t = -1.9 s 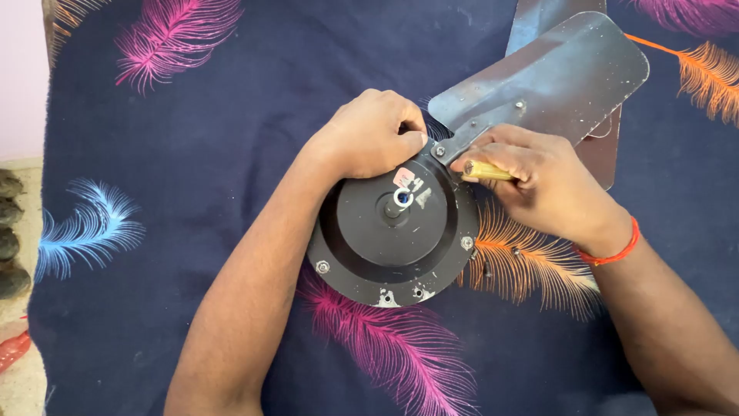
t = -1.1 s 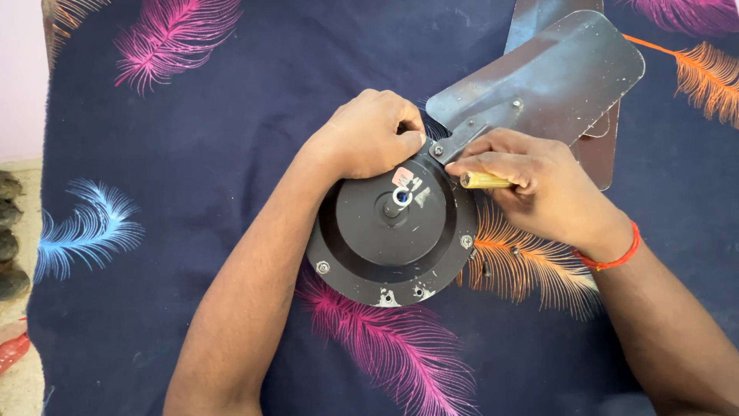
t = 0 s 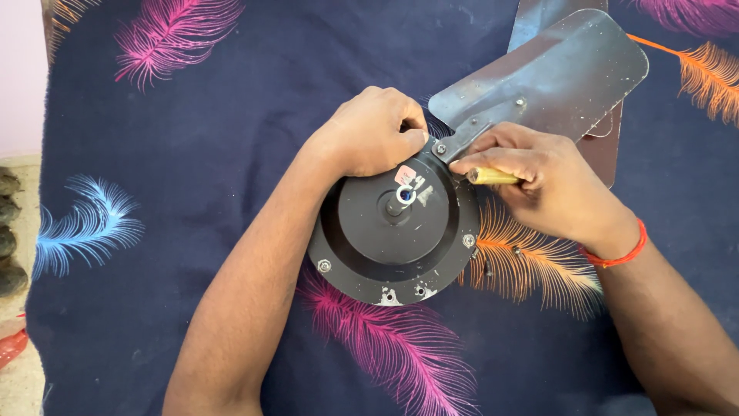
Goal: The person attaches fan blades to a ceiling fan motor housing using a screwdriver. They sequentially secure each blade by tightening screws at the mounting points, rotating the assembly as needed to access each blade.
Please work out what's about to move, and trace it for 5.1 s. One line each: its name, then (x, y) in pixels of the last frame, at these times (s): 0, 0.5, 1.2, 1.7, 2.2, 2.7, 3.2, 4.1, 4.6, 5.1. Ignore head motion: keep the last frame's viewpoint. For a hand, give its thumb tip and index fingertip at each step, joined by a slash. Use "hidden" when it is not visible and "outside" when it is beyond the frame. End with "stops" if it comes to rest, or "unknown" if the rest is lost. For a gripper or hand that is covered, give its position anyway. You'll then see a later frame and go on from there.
yellow-handled screwdriver: (490, 177) (486, 172) (521, 110) (514, 119) (508, 123) (513, 130) (526, 121) (517, 126) (522, 129) (523, 124)
right hand: (505, 188)/(456, 166) (472, 183)/(468, 163) (521, 118)/(569, 54) (511, 131)/(552, 70) (514, 140)/(539, 90) (492, 148)/(534, 99) (510, 139)/(574, 90) (492, 144)/(559, 98) (496, 140)/(560, 78) (518, 141)/(564, 66)

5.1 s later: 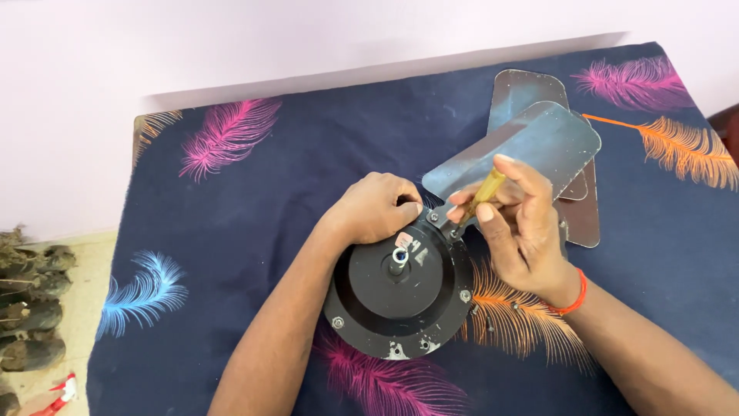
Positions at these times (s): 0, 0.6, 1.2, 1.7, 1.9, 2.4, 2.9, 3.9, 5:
yellow-handled screwdriver: (482, 196) (482, 187) (491, 198) (482, 200) (478, 200) (490, 193) (491, 196) (485, 199) (493, 183)
right hand: (482, 209)/(499, 156) (477, 203)/(499, 153) (476, 216)/(513, 168) (479, 217)/(495, 174) (471, 216)/(483, 162) (472, 203)/(507, 154) (471, 214)/(507, 159) (469, 214)/(507, 171) (482, 199)/(512, 147)

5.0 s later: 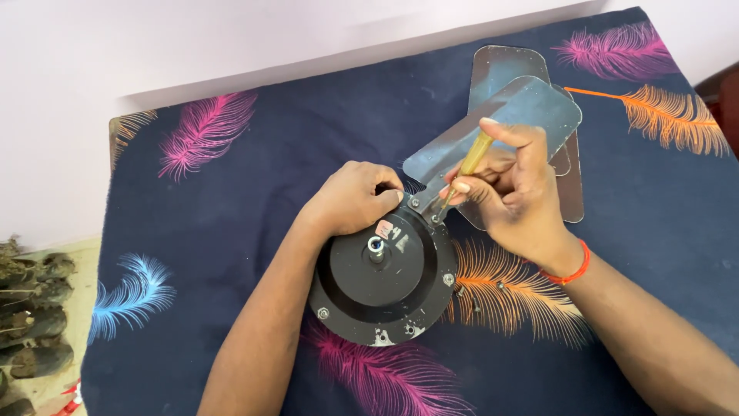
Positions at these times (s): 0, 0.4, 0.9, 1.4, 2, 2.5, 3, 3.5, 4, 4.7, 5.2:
yellow-handled screwdriver: (469, 163) (463, 163) (463, 172) (460, 174) (456, 179) (464, 171) (459, 178) (459, 180) (457, 189) (454, 178) (460, 175)
right hand: (459, 180)/(485, 124) (460, 183)/(475, 116) (461, 191)/(470, 128) (458, 192)/(469, 129) (444, 198)/(463, 143) (458, 190)/(473, 132) (456, 198)/(466, 143) (448, 205)/(463, 152) (443, 202)/(465, 157) (442, 197)/(457, 135) (447, 193)/(475, 135)

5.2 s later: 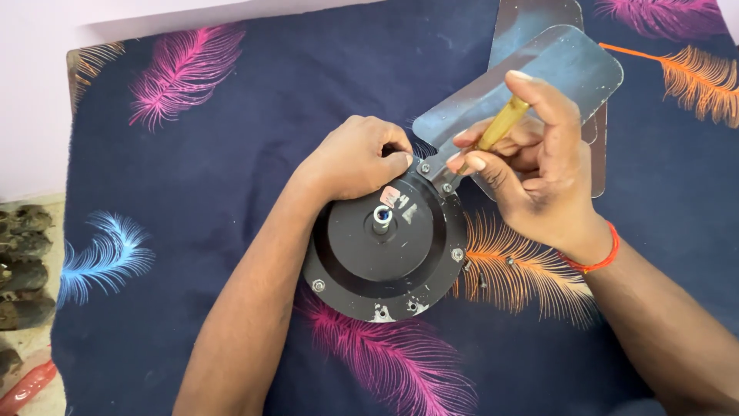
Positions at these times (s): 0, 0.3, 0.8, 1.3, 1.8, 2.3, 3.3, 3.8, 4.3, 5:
yellow-handled screwdriver: (492, 133) (490, 134) (491, 136) (490, 150) (484, 143) (491, 150) (484, 145) (485, 143) (483, 145) (498, 145)
right hand: (472, 155)/(520, 83) (467, 156)/(512, 84) (464, 158)/(514, 88) (449, 169)/(514, 97) (470, 163)/(501, 95) (466, 168)/(511, 111) (470, 163)/(501, 105) (472, 158)/(504, 99) (470, 161)/(502, 104) (467, 148)/(523, 104)

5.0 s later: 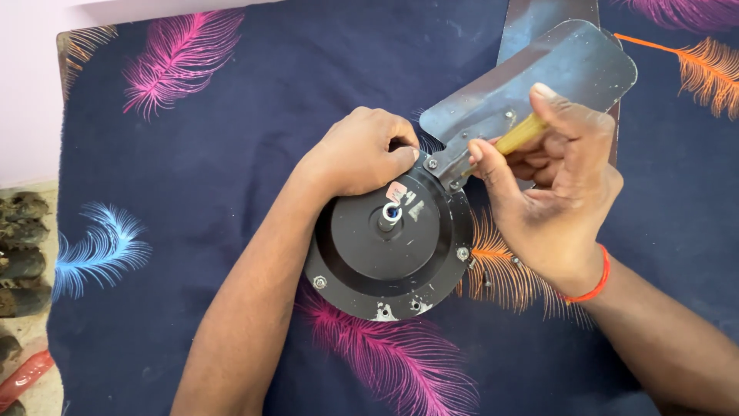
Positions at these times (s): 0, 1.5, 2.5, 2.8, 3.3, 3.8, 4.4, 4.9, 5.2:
yellow-handled screwdriver: (512, 140) (481, 147) (491, 125) (484, 132) (494, 128) (504, 122) (522, 127) (496, 117) (491, 115)
right hand: (478, 143)/(542, 97) (459, 159)/(491, 107) (483, 149)/(512, 70) (474, 159)/(501, 78) (471, 156)/(512, 83) (476, 142)/(532, 79) (489, 136)/(560, 72) (472, 145)/(521, 55) (469, 149)/(510, 53)

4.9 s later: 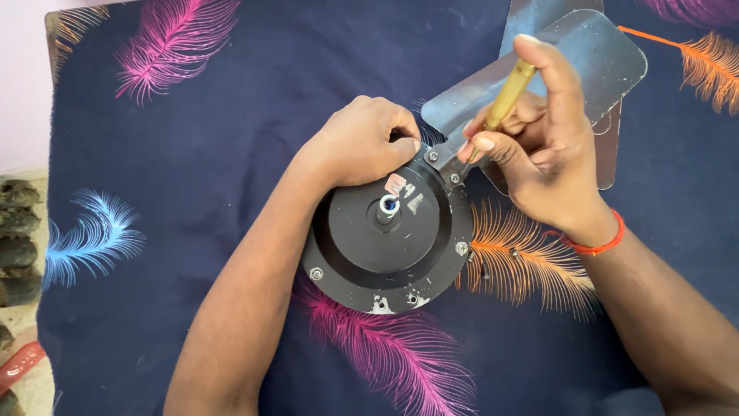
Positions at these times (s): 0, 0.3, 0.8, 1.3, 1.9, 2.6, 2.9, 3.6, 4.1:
yellow-handled screwdriver: (502, 106) (498, 104) (452, 106) (488, 101) (510, 109) (524, 132) (519, 146) (502, 127) (510, 120)
right hand: (477, 135)/(530, 42) (474, 139)/(520, 40) (452, 142)/(444, 46) (469, 124)/(507, 45) (491, 134)/(537, 54) (491, 153)/(536, 108) (489, 160)/(540, 124) (474, 145)/(523, 70) (490, 137)/(535, 68)

